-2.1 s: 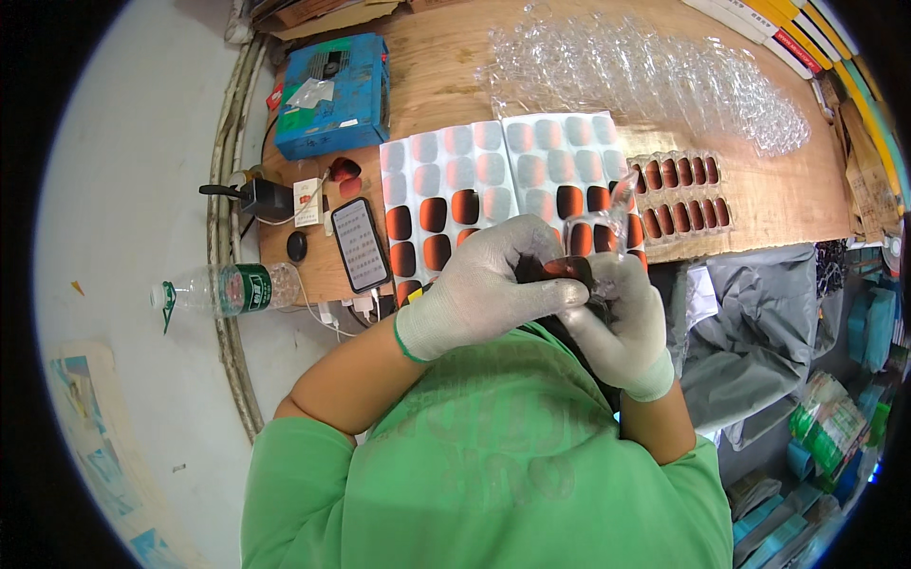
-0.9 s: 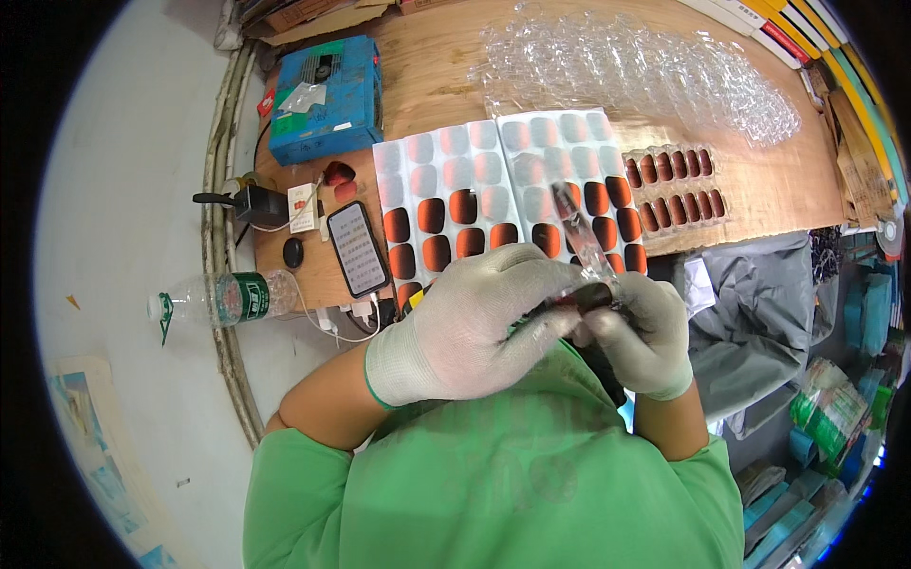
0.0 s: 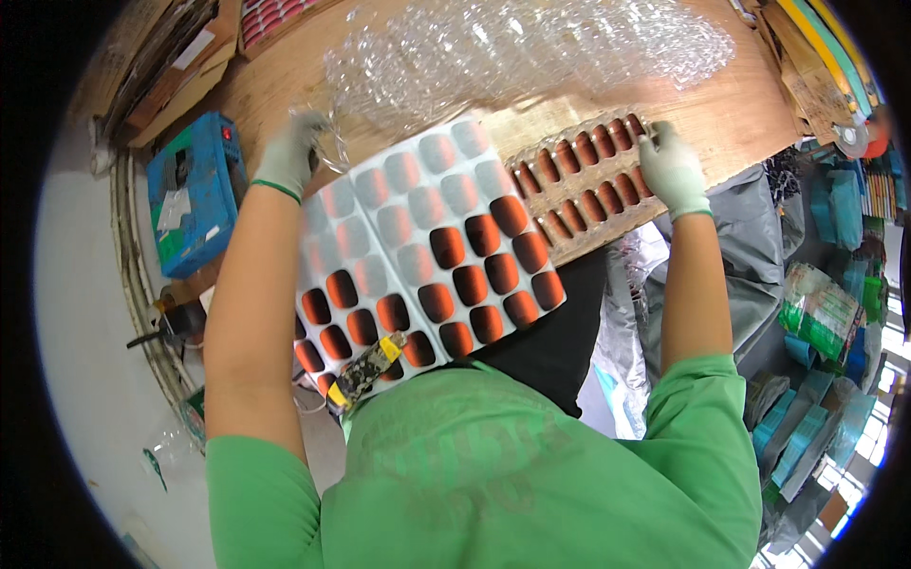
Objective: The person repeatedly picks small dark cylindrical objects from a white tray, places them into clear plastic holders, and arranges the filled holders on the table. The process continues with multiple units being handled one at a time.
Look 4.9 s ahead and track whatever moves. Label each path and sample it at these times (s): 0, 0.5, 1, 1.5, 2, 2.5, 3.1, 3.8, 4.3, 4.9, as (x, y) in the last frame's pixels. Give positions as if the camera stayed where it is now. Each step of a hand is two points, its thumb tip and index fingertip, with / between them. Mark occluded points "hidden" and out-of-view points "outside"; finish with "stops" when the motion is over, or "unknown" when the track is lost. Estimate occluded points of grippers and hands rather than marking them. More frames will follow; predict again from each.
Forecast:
clear sunglasses frame: (319, 142) (331, 296) (388, 330) (404, 376) (404, 378) (404, 434) (401, 412) (402, 429) (417, 456) (451, 354)
dark red tinted lens: (508, 215) (507, 206) (477, 317) (419, 388) (423, 389) (420, 456) (414, 425) (415, 445) (426, 466) (461, 411)
dark red tinted lens: (287, 333) (287, 333) (287, 333) (287, 333) (287, 333) (287, 333) (287, 333) (287, 333) (287, 333) (298, 348)
left hand: (323, 117)/(317, 131) (346, 342)/(344, 311) (392, 382)/(393, 347) (406, 413)/(413, 378) (408, 413)/(402, 388) (400, 466)/(399, 441) (396, 446)/(396, 410) (403, 459)/(393, 428) (406, 473)/(411, 452) (299, 362)/(298, 352)
right hand: (642, 135)/(647, 129) (511, 207)/(533, 179) (495, 313)/(485, 270) (443, 382)/(440, 367) (445, 387)/(454, 376) (444, 469)/(443, 450) (436, 428)/(444, 418) (430, 449)/(430, 434) (437, 473)/(431, 452) (461, 410)/(438, 331)

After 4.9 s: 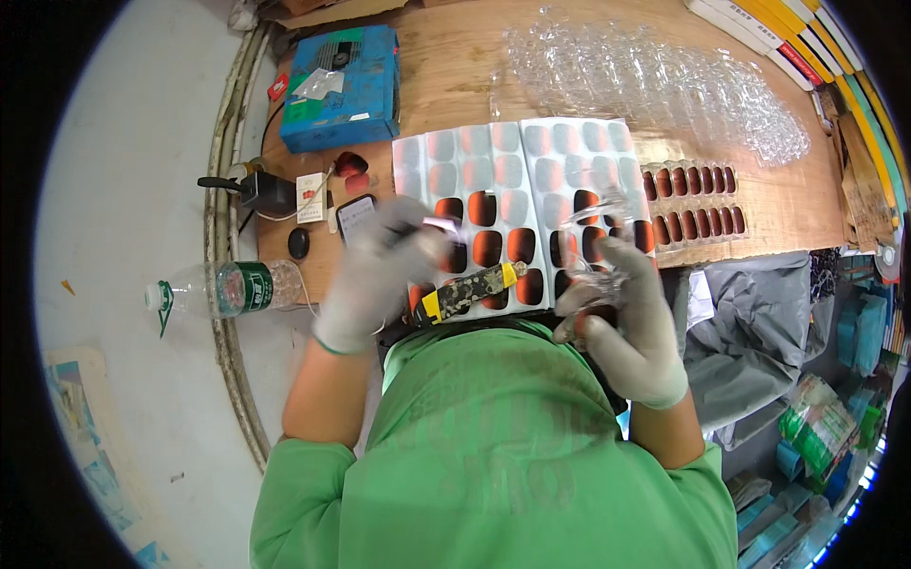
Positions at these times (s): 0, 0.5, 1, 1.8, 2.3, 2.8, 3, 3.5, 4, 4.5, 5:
clear sunglasses frame: (592, 273) (550, 302) (584, 335) (751, 187) (741, 197) stops
clear sunglasses frame: hidden (496, 94) (496, 94) (496, 94) (443, 52) (489, 188) (533, 212) (566, 259) (586, 269) (549, 300) (600, 249)
dark red tinted lens: (441, 228) (543, 312) (573, 343) hidden hidden hidden hidden hidden hidden hidden hidden
dark red tinted lens: (585, 206) (585, 206) (585, 206) (585, 206) (585, 206) (592, 218) (543, 233) (579, 267) (609, 277) (582, 325) (599, 296)
dark red tinted lens: (448, 211) (448, 211) (448, 211) (448, 211) (448, 211) (448, 211) (448, 211) (448, 211) (448, 211) (450, 210) (486, 251)
left hand: (441, 238)/(436, 233) (523, 318)/(538, 304) (555, 360)/(551, 346) (473, 82)/(459, 49) (453, 60)/(436, 50) (495, 219)/(501, 205) (534, 251)/(535, 239) (563, 290)/(566, 263) (577, 298)/(589, 264) (465, 211)/(450, 186) (514, 261)/(502, 238)
right hand: (588, 324)/(592, 247) (558, 331)/(536, 318) (589, 343)/(569, 328) (753, 194)/(750, 190) (723, 185)/(725, 175) (595, 227)/(600, 213) (575, 254)/(581, 228) (607, 267)/(599, 274) (609, 294)/(611, 279) (594, 335)/(606, 324) (599, 296)/(596, 238)

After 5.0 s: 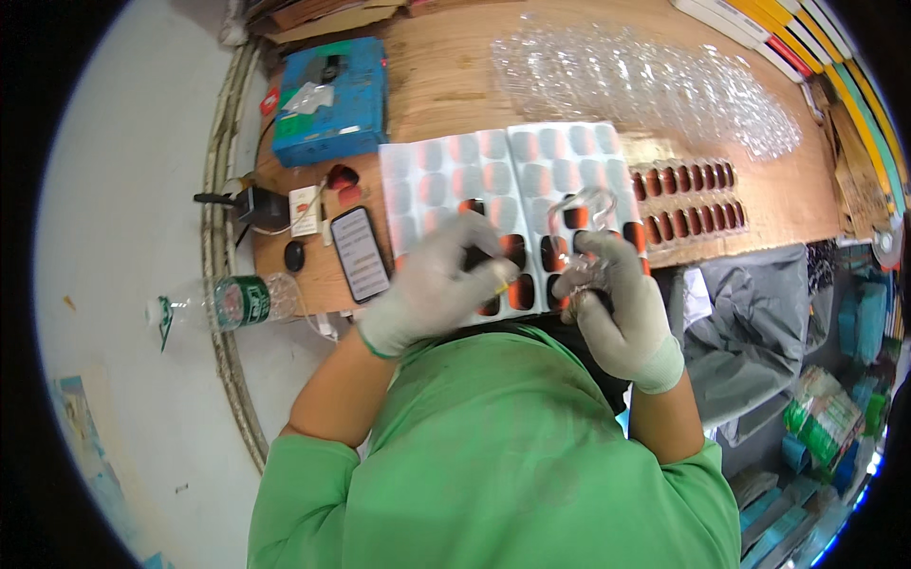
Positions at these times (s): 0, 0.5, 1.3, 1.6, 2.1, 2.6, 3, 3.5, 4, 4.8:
clear sunglasses frame: (589, 253) (558, 280) (565, 287) (584, 270) (735, 204) (742, 193) stops
clear sunglasses frame: hidden hidden hidden hidden (488, 85) (482, 78) (430, 42) (531, 267) (534, 283) (534, 299)
dark red tinted lens: (477, 259) (546, 290) (556, 294) (571, 277) hidden hidden hidden hidden hidden hidden
dark red tinted lens: (575, 212) (575, 212) (575, 212) (575, 212) (575, 212) (575, 212) (574, 213) (558, 267) (554, 292) (558, 307)
left hand: (504, 268)/(491, 246) (532, 299)/(538, 286) (555, 306)/(551, 289) (583, 282)/(604, 255) (498, 67)/(489, 75) (489, 62)/(486, 70) (441, 28)/(426, 31) (531, 293)/(524, 261) (534, 317)/(537, 289) (534, 329)/(528, 308)
right hand: (590, 300)/(585, 242) (567, 308)/(544, 300) (571, 311)/(569, 298) (604, 292)/(595, 274) (737, 188)/(733, 189) (586, 213)/(594, 197) (572, 226)/(582, 198) (569, 273)/(581, 250) (588, 284)/(593, 264) (571, 313)/(571, 321)

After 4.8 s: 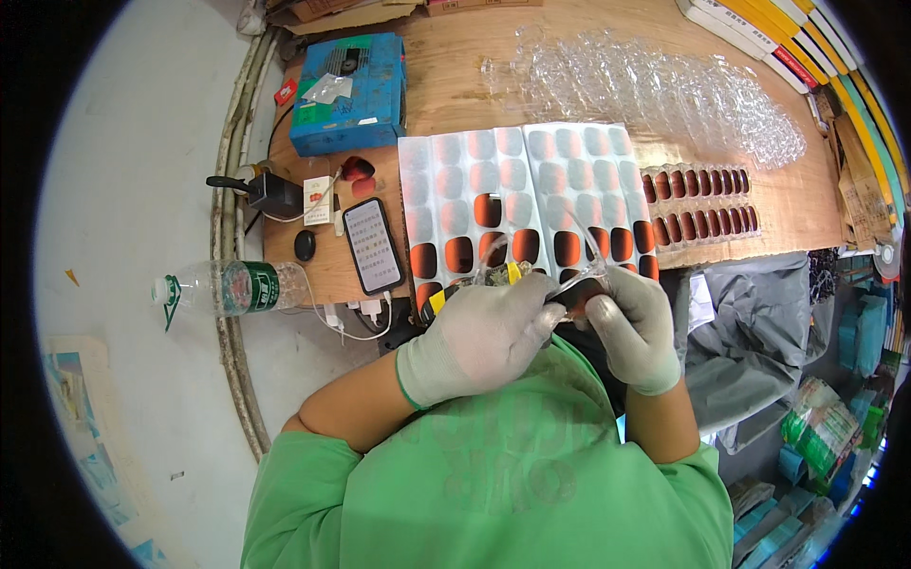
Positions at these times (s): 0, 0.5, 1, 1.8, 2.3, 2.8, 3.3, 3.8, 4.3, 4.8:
clear sunglasses frame: (552, 289) (542, 292) (537, 286) (536, 282) (540, 281) (548, 300) (610, 265) (577, 288) (572, 313) (574, 291)
dark red tinted lens: (576, 296) (565, 298) (560, 284) (557, 287) (564, 285) (581, 323) (616, 306) hidden hidden hidden
dark red tinted lens: (487, 209) (487, 209) (487, 209) (487, 209) (487, 209) (486, 206) (518, 278) (568, 302) (563, 326) (565, 296)
left hand: (553, 316)/(546, 297) (540, 323)/(545, 307) (531, 307)/(536, 292) (529, 313)/(534, 295) (538, 309)/(541, 274) (497, 195)/(487, 192) (551, 291)/(536, 274) (554, 310)/(567, 286) (550, 340)/(561, 324) (571, 304)/(572, 280)
right hand: (589, 302)/(587, 311) (590, 299)/(584, 304) (577, 293)/(571, 295) (577, 293)/(579, 300) (562, 301)/(567, 291) (596, 330)/(607, 329) (619, 321)/(637, 225) (582, 324)/(565, 322) (586, 330)/(566, 318) (588, 307)/(586, 293)

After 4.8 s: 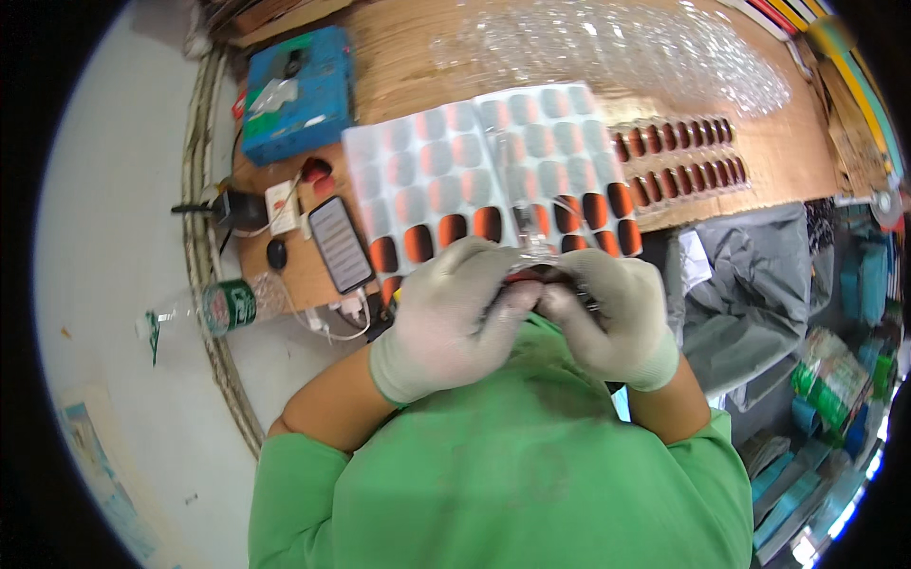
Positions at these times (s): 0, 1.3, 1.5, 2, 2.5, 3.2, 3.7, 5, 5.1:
clear sunglasses frame: (538, 272) (744, 152) stops
clear sunglasses frame: hidden hidden hidden hidden (364, 76) (323, 44) (286, 209) (457, 216) (474, 218)
dark red tinted lens: (534, 220) (534, 220) (534, 220) (534, 220) (534, 220) (534, 220) (536, 229) (536, 237) (534, 245)
pile of clear glasses frames: (623, 50) (640, 51) (627, 52) (618, 52) (582, 57) (571, 52) stops
left hand: (527, 290)/(526, 263) (465, 50)/(448, 59) (459, 62)/(447, 67) (445, 62)/(451, 61) (382, 83)/(388, 79) (344, 44)/(336, 47) (310, 235)/(307, 209) (467, 258)/(473, 233) (473, 255)/(478, 229)
right hand: (549, 291)/(545, 276) (743, 63)/(761, 65) (735, 60)/(743, 60) (714, 64)/(716, 60) (677, 52)/(694, 59) (628, 141)/(635, 125) (542, 237)/(543, 219) (535, 246)/(543, 227) (541, 258)/(548, 238)

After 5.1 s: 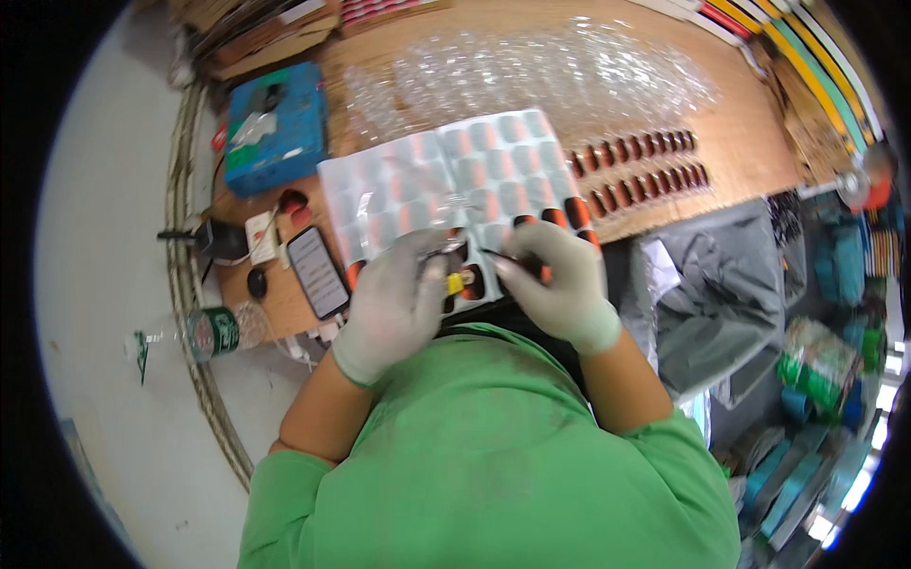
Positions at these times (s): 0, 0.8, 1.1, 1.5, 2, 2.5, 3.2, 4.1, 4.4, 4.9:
clear sunglasses frame: (444, 232) (465, 266) (464, 267) (467, 270) (475, 286) (466, 313) (529, 240) (472, 293) (472, 281) (491, 308)
dark red tinted lens: (501, 257) (496, 262) (490, 259) (491, 264) (508, 290) (493, 320) (518, 282) hidden hidden hidden
dark red tinted lens: (456, 244) (456, 244) (456, 244) (456, 244) (456, 244) (456, 244) (464, 241) (457, 309) (466, 293) (484, 321)
left hand: (444, 265)/(448, 242) (462, 295)/(469, 279) (461, 290)/(460, 272) (466, 292)/(470, 282) (469, 308)/(475, 275) (465, 347)/(480, 314) (468, 251)/(439, 230) (447, 315)/(455, 297) (451, 305)/(461, 281) (471, 342)/(471, 320)
right hand: (507, 268)/(513, 249) (511, 268)/(508, 266) (502, 262)/(497, 265) (507, 266)/(501, 270) (506, 304)/(511, 293) (493, 327)/(500, 266) (513, 295)/(515, 211) (491, 321)/(468, 310) (493, 305)/(475, 295) (506, 322)/(486, 310)

